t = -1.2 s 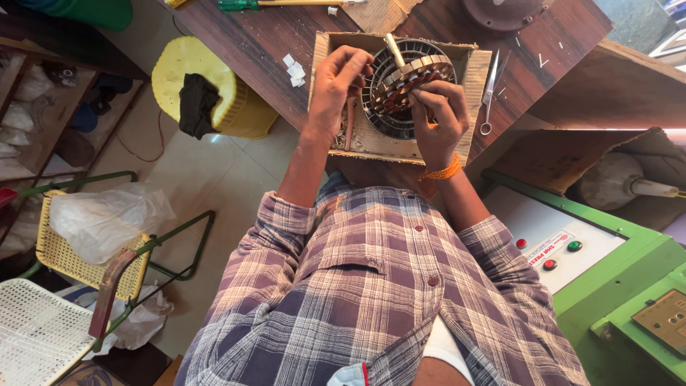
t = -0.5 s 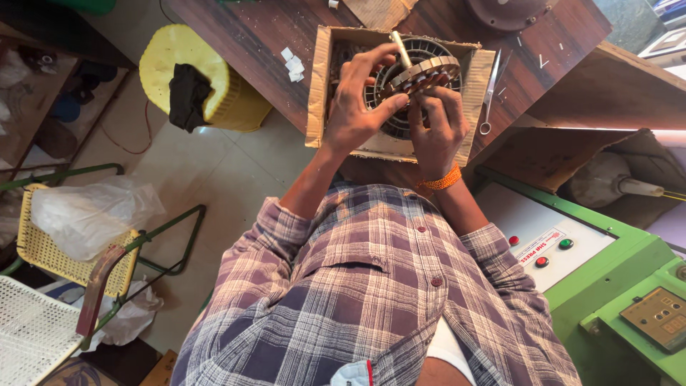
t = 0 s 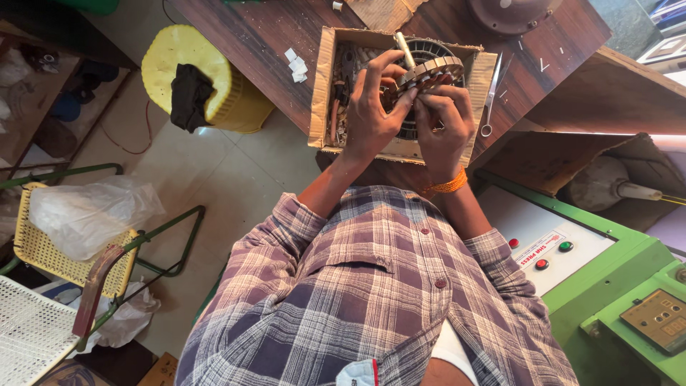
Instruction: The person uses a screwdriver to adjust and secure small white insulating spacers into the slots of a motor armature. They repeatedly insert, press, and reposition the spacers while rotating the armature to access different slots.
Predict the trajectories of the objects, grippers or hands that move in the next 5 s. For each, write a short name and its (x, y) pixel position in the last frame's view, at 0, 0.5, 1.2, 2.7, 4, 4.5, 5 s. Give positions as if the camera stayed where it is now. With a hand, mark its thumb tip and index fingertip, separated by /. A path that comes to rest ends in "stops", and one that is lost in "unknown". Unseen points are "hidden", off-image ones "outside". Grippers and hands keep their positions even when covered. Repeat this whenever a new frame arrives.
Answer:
motor armature with copper windings and shaft: (426, 74) (422, 73) (412, 84) (424, 80) (453, 114) (450, 112) (438, 99)
left hand: (415, 91)/(401, 52) (404, 114)/(408, 104) (350, 66)/(347, 65) (382, 59)/(390, 71) (419, 82)/(414, 81) (422, 71)/(409, 66) (421, 29)/(408, 30)
right hand: (417, 101)/(422, 98) (415, 112)/(415, 107) (425, 109)/(431, 110) (416, 94)/(422, 96) (444, 117)/(451, 118) (531, 126)/(519, 137) (520, 132)/(504, 142)

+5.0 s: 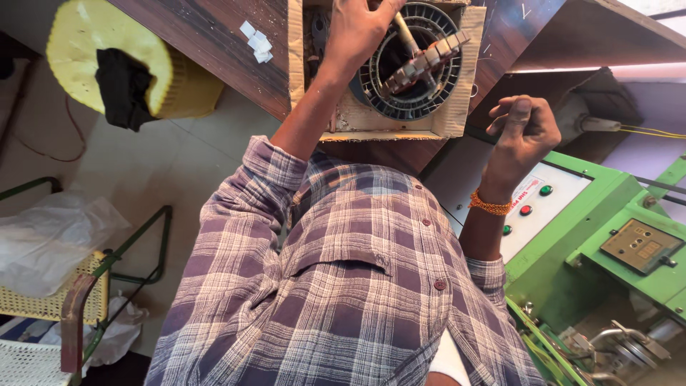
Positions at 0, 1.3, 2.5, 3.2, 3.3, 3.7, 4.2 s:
motor armature with copper windings and shaft: (424, 62) (414, 63) (398, 59) stops
metal scissors: hidden (478, 56) (475, 158) (389, 119) (376, 122) (370, 137) (405, 165)
left hand: outside (419, 46)/(430, 9) (371, 90)/(370, 84) (372, 84)/(377, 87) (368, 82)/(374, 86) (360, 102)/(370, 101) (344, 119)/(361, 112)
right hand: (525, 97)/(506, 107) (471, 71)/(486, 58) (470, 160)/(470, 145) (384, 131)/(387, 104) (376, 132)/(380, 105) (369, 142)/(376, 121) (406, 161)/(415, 147)

